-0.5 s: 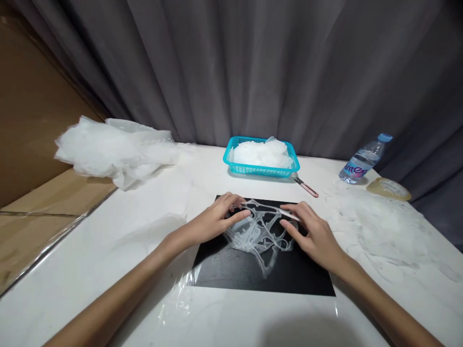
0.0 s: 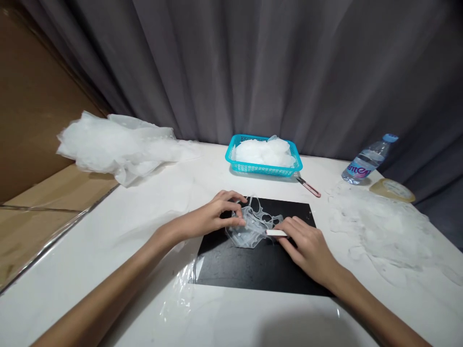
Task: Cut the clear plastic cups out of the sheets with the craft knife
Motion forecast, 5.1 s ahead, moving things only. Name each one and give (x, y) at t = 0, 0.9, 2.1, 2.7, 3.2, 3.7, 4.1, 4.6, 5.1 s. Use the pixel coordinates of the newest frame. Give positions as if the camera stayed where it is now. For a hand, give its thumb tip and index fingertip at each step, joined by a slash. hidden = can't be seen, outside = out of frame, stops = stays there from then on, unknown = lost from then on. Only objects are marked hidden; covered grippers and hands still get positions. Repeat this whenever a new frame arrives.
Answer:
white craft knife: (276, 232) (281, 233) (306, 241) (292, 248) (291, 254) (295, 261) (299, 263) (285, 265) (282, 266)
stringy clear plastic sheet frame: (260, 222) (268, 214) stops
clear plastic cup: (247, 229) (260, 233) (254, 227) (254, 227) (254, 227) (254, 227) (254, 227) (254, 227) (253, 218)
left hand: (246, 223)/(242, 225) (262, 245)/(270, 225) (255, 246)/(268, 235) (254, 247)/(261, 242) (254, 247)/(262, 240) (253, 247)/(263, 239) (253, 246)/(263, 239) (250, 234)/(253, 220) (262, 229)/(258, 243)
right hand: (279, 234)/(273, 236) (279, 233)/(272, 222) (278, 238)/(276, 249) (265, 249)/(265, 249) (265, 252)/(260, 253) (265, 250)/(263, 254) (269, 247)/(269, 254) (261, 243)/(256, 237) (263, 239)/(257, 232)

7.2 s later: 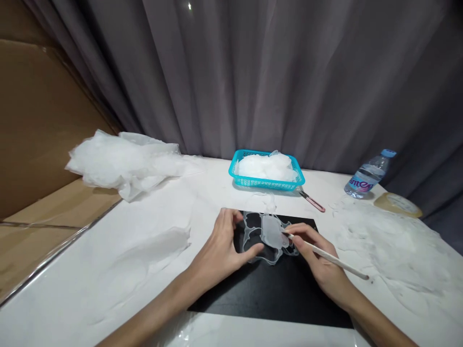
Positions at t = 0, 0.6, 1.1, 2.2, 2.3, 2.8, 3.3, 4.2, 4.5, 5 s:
white craft knife: (327, 255) (309, 312) (292, 285) (313, 276) (310, 284) (299, 297) (308, 286) (299, 286) (286, 298) (307, 272)
stringy clear plastic sheet frame: (265, 239) (278, 237) (279, 231) (278, 235) (279, 232) (277, 233) (279, 242) (277, 231) (276, 230) (285, 242)
clear plastic cup: (273, 232) (255, 232) (259, 238) (265, 263) (265, 267) (265, 266) (249, 239) (262, 267) (263, 273) (259, 245)
left hand: (257, 244)/(245, 226) (264, 231)/(264, 232) (273, 246)/(269, 235) (281, 260)/(276, 267) (282, 265)/(278, 271) (276, 251)/(275, 273) (256, 218)/(260, 238) (278, 253)/(270, 258) (275, 251)/(269, 262) (261, 227)/(264, 233)
right hand: (295, 237)/(286, 235) (296, 257)/(287, 244) (282, 249)/(281, 257) (285, 252)/(273, 231) (283, 256)/(272, 244) (291, 252)/(286, 255) (301, 246)/(300, 256) (280, 257)/(279, 261) (282, 261)/(282, 273) (294, 241)/(294, 235)

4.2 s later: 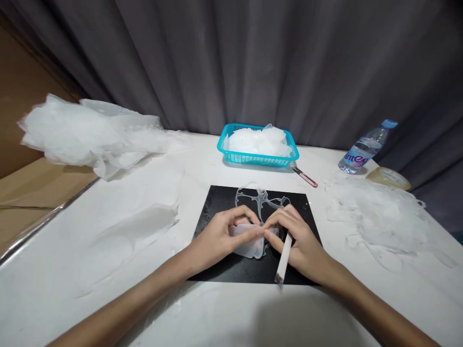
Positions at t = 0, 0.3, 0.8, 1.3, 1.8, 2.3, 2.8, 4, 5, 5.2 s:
white craft knife: (284, 256) (271, 267) (293, 243) (293, 270) (294, 270) (279, 242) (387, 182) (290, 273) (286, 268) (284, 272)
stringy clear plastic sheet frame: (264, 206) (263, 206) (272, 217) (273, 209) (273, 209) (274, 213) (327, 204) stops
clear plastic cup: (248, 241) (249, 247) (244, 220) (262, 224) (262, 225) (248, 216) (242, 208) (261, 228) (261, 228) (260, 231)
left hand: (264, 227)/(257, 233) (262, 226)/(257, 236) (246, 202)/(250, 209) (257, 222)/(260, 225) (255, 230)/(261, 231) (246, 209)/(244, 209) (238, 208)/(238, 211) (254, 228)/(256, 229) (255, 231)/(256, 226) (255, 233)/(256, 230)
right hand: (267, 231)/(266, 235) (269, 235)/(268, 245) (281, 216)/(282, 210) (278, 228)/(275, 230) (282, 230)/(276, 227) (273, 219)/(273, 210) (374, 185)/(380, 179) (280, 232)/(266, 224) (279, 231)/(270, 226) (279, 234)/(269, 228)

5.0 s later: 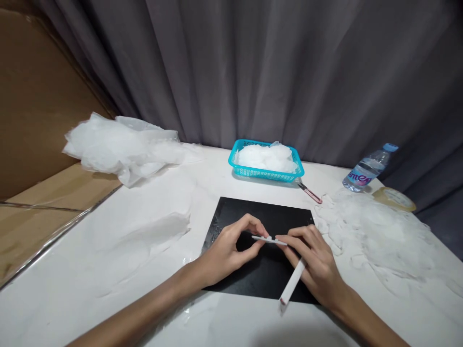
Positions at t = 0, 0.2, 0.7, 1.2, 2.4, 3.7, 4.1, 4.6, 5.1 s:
white craft knife: (293, 281) (291, 285) (294, 288) (295, 286) (291, 287) (313, 279) (314, 280) (289, 248) (281, 246)
clear plastic cup: (269, 240) (268, 243) (270, 246) (271, 246) (266, 244) (272, 244) (271, 241) (250, 214) (232, 129)
left hand: (264, 242)/(265, 237) (264, 245)/(265, 241) (270, 249)/(269, 246) (270, 250)/(271, 247) (266, 247)/(270, 240) (266, 245)/(272, 245) (265, 244)/(267, 242) (245, 205)/(235, 218) (237, 131)/(233, 135)
right hand: (286, 244)/(278, 238) (286, 247)/(277, 240) (287, 248)/(278, 241) (287, 246)/(279, 240) (286, 247)/(277, 237) (289, 242)/(283, 240) (286, 243)/(282, 242) (287, 224)/(287, 232) (282, 222)/(283, 235)

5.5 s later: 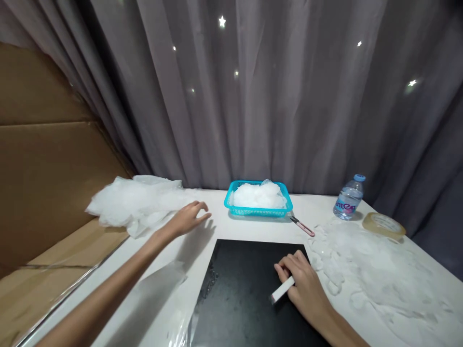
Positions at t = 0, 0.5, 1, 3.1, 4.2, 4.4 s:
white craft knife: (283, 289) (283, 287) (284, 289) hidden outside (315, 304)
clear plastic sheet of molded cups: (150, 286) (150, 286) (161, 270) (251, 297) (248, 314) (250, 315)
left hand: (211, 215)/(207, 213) (183, 238)/(176, 231) (196, 220)/(198, 223) (246, 256)/(248, 240) (252, 261)/(247, 243) (264, 276)/(253, 248)

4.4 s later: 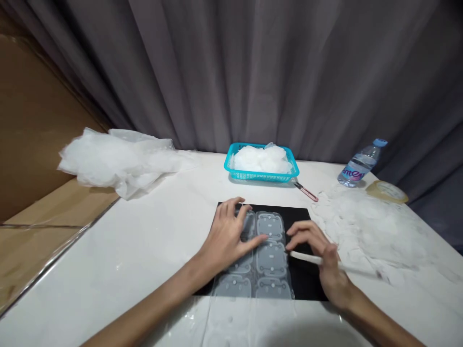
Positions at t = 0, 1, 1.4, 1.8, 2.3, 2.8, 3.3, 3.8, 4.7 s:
white craft knife: (324, 262) (302, 243) (305, 252) (301, 262) (353, 169) (301, 204) (304, 204) (305, 198) (267, 238)
clear plastic cup: (270, 226) (272, 224) (272, 224) (272, 224) (319, 154) (263, 223) (267, 226) (265, 210) hidden
left hand: (266, 237)/(254, 211) (276, 248)/(273, 227) (274, 250)/(270, 230) (275, 251)/(270, 227) (276, 252)/(262, 210) (264, 227)/(265, 225) (264, 223)/(268, 240) (259, 225)/(262, 217) (241, 256)/(246, 213)
right hand: (326, 248)/(286, 254) (279, 243)/(278, 245) (282, 246)/(278, 247) (279, 248)/(274, 248) (328, 156)/(316, 164) (279, 209)/(277, 221) (284, 210)/(276, 216) (283, 200)/(276, 206) (241, 244)/(244, 243)

